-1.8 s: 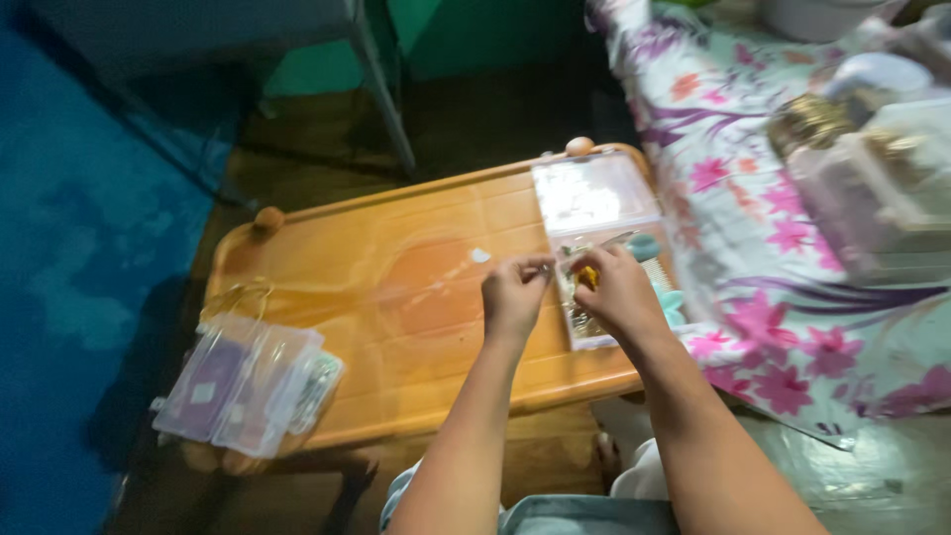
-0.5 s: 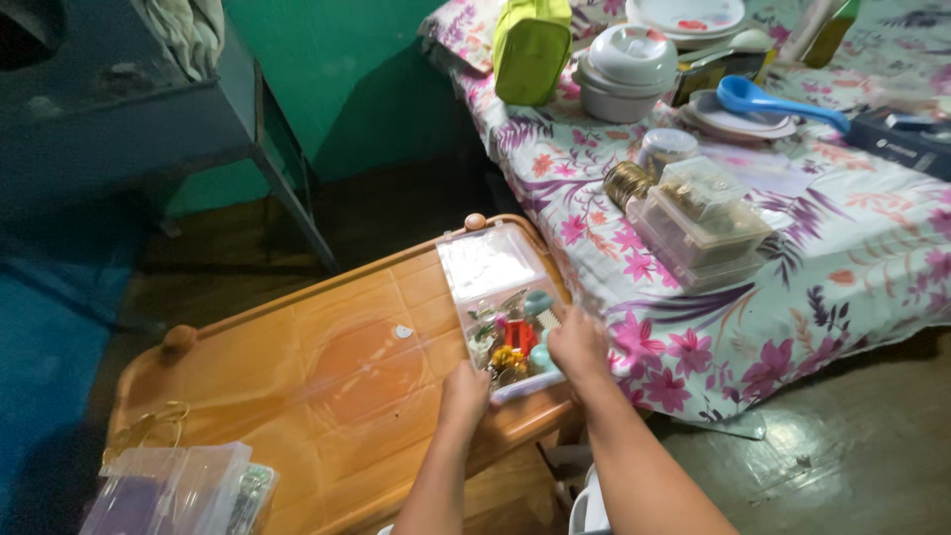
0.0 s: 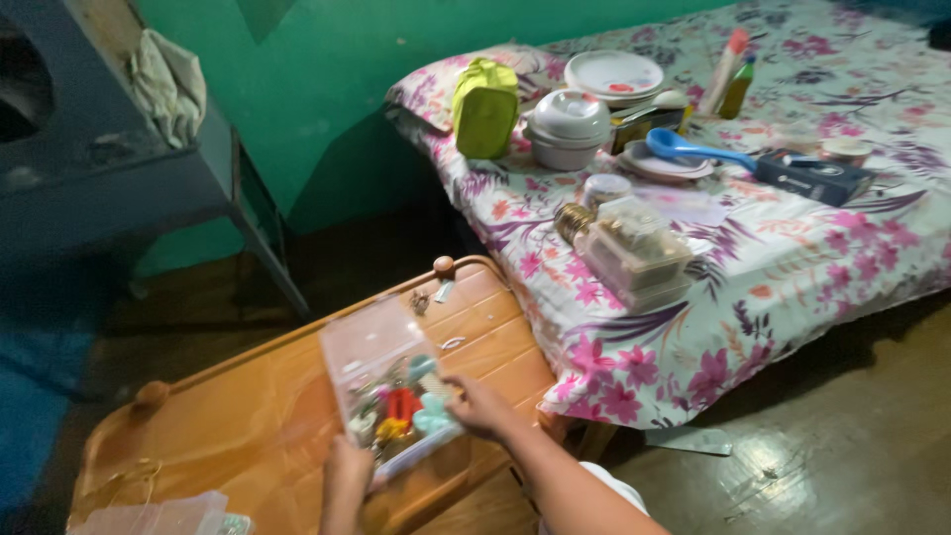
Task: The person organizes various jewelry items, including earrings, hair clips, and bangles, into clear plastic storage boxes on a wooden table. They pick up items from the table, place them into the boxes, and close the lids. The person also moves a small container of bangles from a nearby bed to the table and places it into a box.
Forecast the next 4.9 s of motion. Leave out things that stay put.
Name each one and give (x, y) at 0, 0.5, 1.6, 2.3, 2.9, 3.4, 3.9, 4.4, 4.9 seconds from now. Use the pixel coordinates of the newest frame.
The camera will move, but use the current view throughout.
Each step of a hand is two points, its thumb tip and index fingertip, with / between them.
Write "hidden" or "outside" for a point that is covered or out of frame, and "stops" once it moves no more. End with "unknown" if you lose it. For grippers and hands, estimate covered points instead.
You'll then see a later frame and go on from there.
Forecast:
packet of silver earrings: hidden hidden (645, 252) (668, 236) (625, 176) (449, 321) (480, 354) (423, 394) (424, 401)
left hand: (362, 451)/(363, 446) (344, 421)/(315, 430) (589, 349)/(561, 302) (588, 348)/(565, 300) (537, 362)/(544, 321) (425, 452)/(417, 415) (385, 436)/(390, 419) (405, 424)/(405, 411) (415, 424)/(415, 410)
right hand: (449, 405)/(446, 379) (483, 300)/(477, 295) (651, 285)/(641, 234) (673, 251)/(675, 222) (641, 216)/(636, 169) (475, 352)/(455, 315) (494, 381)/(486, 345) (442, 424)/(429, 382) (455, 434)/(456, 412)

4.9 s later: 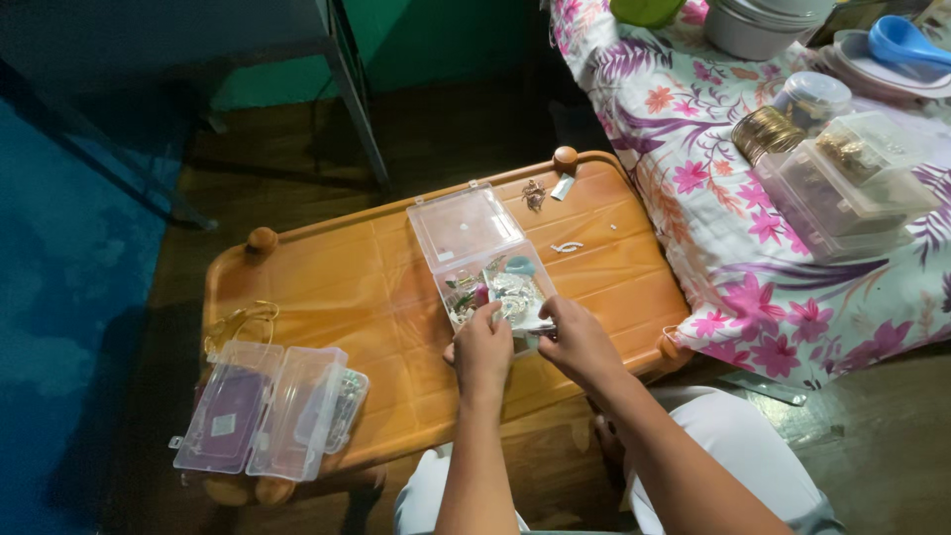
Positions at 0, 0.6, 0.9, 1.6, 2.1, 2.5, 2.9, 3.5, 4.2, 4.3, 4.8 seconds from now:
stack of gold bangles: (767, 137) (767, 137) (767, 137) (767, 137) (767, 137) (767, 137) (767, 137) (767, 137) (767, 137) (767, 137) (746, 139)
small packet of purple earrings: hidden hidden (511, 341) (520, 338) (514, 346) (513, 343) (509, 345) (506, 350) (496, 334) stops
left hand: (501, 319)/(499, 304) (517, 327)/(509, 316) (479, 308)/(482, 308) (521, 345)/(503, 321) (492, 338)/(493, 331) (500, 351)/(479, 354) (479, 346)/(480, 337) (482, 353)/(478, 350) (539, 302)/(537, 291) (543, 305)/(540, 294) (535, 296)/(535, 286)
right hand: (542, 337)/(546, 314) (566, 331)/(561, 316) (530, 340)/(524, 334) (535, 321)/(531, 314) (525, 341)/(523, 342) (529, 341)/(532, 331) (533, 340)/(531, 336) (520, 346)/(518, 346) (647, 194)/(645, 191) (675, 183)/(675, 176) (687, 161)/(716, 141)

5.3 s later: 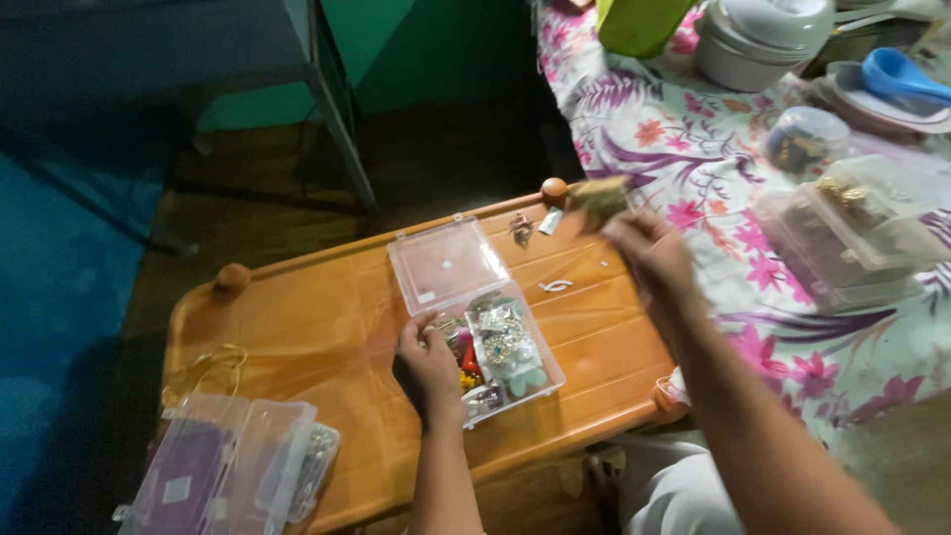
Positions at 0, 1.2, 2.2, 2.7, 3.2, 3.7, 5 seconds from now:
stack of gold bangles: (597, 202) (449, 353) (490, 291) (465, 324) (454, 360) (456, 362) (430, 384)
left hand: (428, 329)/(432, 318) (463, 350)/(430, 333) (464, 326)/(464, 318) (481, 388)/(480, 390) (460, 368)/(444, 363) (464, 370)/(455, 365) (435, 364)/(416, 359)
right hand: (613, 229)/(615, 223) (478, 373)/(466, 330) (509, 315)/(514, 271) (495, 346)/(482, 301) (501, 384)/(484, 322) (497, 370)/(469, 333) (464, 397)/(435, 356)

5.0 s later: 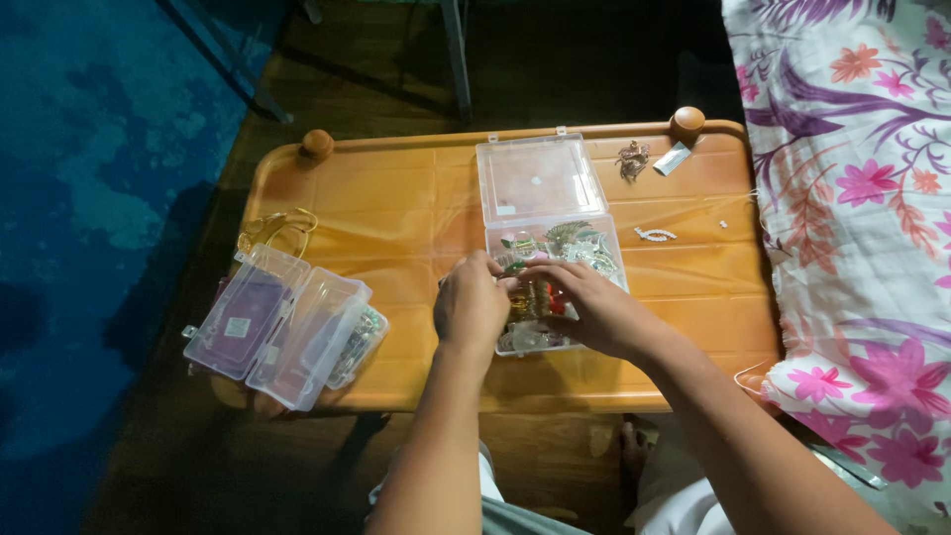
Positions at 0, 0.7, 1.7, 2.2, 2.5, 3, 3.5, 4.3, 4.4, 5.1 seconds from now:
large clear compartment box: (551, 238) (551, 238) (553, 232) (561, 239) (583, 235) (591, 231) stops
stack of gold bangles: (525, 297) (525, 298) (562, 279) stops
bunch of gold wire bracelets: (278, 233) (278, 233) (278, 233) (278, 233) (278, 233) (278, 233) (278, 233) (280, 232) (280, 236) (411, 224)
left hand: (514, 281)/(494, 270) (520, 278)/(505, 259) (507, 232)/(511, 233) (544, 267)/(503, 239) (548, 241)/(542, 234) (396, 229)/(376, 222) (353, 221)/(342, 218) (347, 236)/(330, 226) (350, 237)/(339, 227) (457, 188)/(469, 175)
right hand: (540, 323)/(522, 271) (545, 316)/(530, 264) (596, 281)/(624, 233) (607, 255)/(607, 238) (632, 239)/(636, 236) (595, 230)/(610, 190) (585, 229)/(593, 200) (613, 220)/(618, 202) (619, 216)/(623, 201) (645, 331)/(633, 282)

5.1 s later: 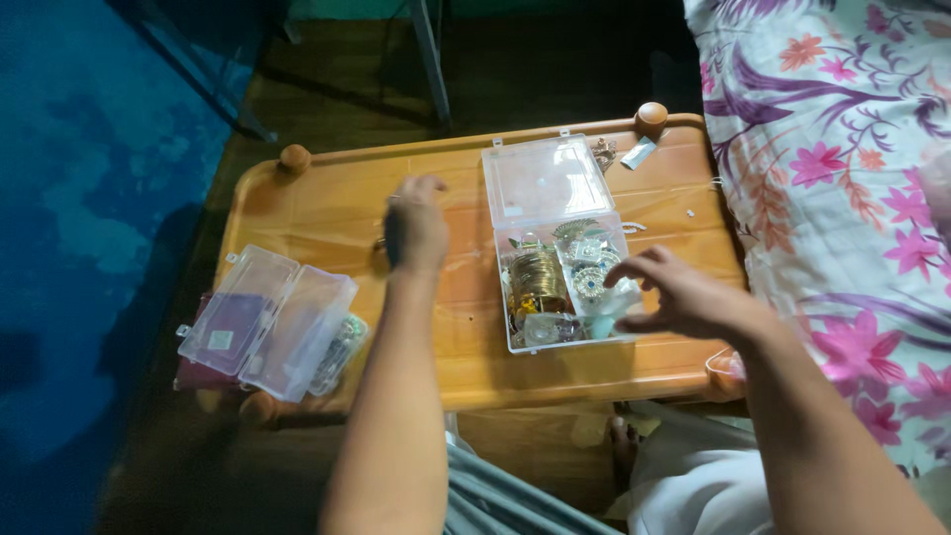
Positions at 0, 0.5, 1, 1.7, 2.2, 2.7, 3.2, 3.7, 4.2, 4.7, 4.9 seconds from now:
packet of silver earrings: (593, 272) (625, 257) (662, 238) (487, 368) (540, 294) stops
bunch of gold wire bracelets: (386, 238) (439, 217) stops
slim clear hinged box: (270, 322) (288, 317) (265, 313) (499, 307) (487, 281) (425, 255) (431, 237) (534, 240) (536, 245) (542, 240) (549, 245)
small packet of purple earrings: (550, 328) (550, 328) (550, 328) (550, 328) (550, 328) (550, 328) (562, 323) (604, 261) (599, 279) (610, 275) (610, 275)
left hand: (431, 200)/(442, 186) (268, 290)/(263, 286) (292, 339)/(262, 344) (423, 310)/(428, 294) (425, 293)/(418, 256) (430, 284)/(382, 267) (426, 281)/(380, 263) (507, 282)/(461, 246) (515, 285)/(470, 247) (519, 282)/(479, 244) (515, 282)/(481, 244)
right hand: (622, 329)/(608, 281) (661, 260)/(662, 248) (741, 180)/(734, 169) (567, 323)/(548, 310) (570, 278)/(604, 230) (575, 248)/(583, 253) (566, 318)/(567, 301) (623, 243)/(620, 240) (596, 261)/(592, 228) (602, 243)/(642, 207) (625, 256)/(620, 221)

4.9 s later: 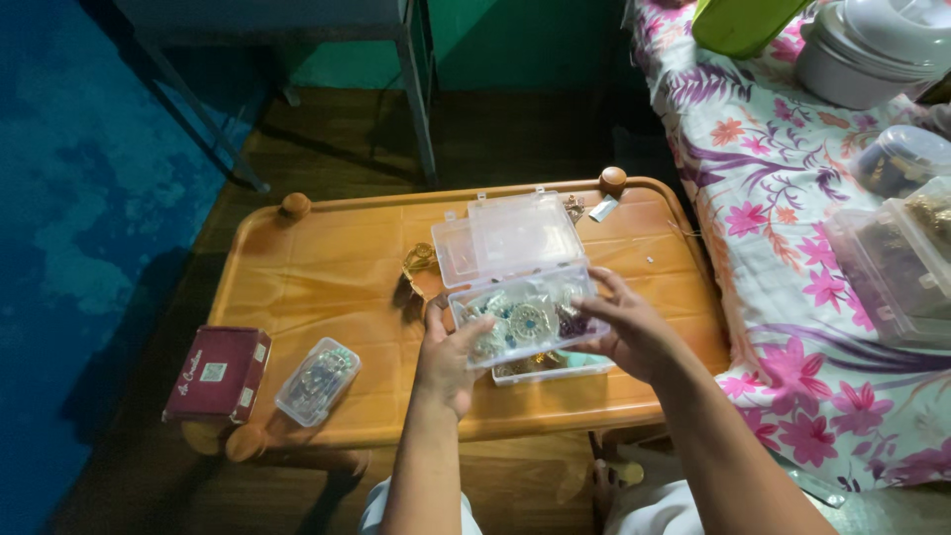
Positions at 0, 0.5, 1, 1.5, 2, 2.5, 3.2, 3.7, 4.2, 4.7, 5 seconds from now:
bunch of gold wire bracelets: (419, 266) (419, 266) (419, 266) (419, 266) (419, 266) (419, 266) (515, 270) (593, 273) (537, 277) (537, 282) (560, 279)
slim clear hinged box: (517, 288) (525, 293) (527, 314) (525, 312) (643, 255) (641, 290) (671, 275) stops
left hand: (489, 322)/(460, 290) (429, 294)/(493, 291) (477, 335)/(458, 290) (476, 332)/(455, 287) (472, 327)/(471, 308) (449, 309)/(445, 291) (510, 248)/(517, 226) (577, 278)/(576, 244) (564, 278)/(518, 228) (558, 281)/(551, 271) (573, 254)/(571, 260)
right hand: (581, 300)/(579, 272) (564, 317)/(567, 285) (605, 270)/(562, 266) (586, 291)/(569, 261) (690, 269)/(699, 251) (675, 305)/(681, 293) (589, 310)/(587, 255) (579, 296)/(581, 290) (547, 313)/(545, 290) (542, 319)/(550, 270) (654, 254)/(678, 210)

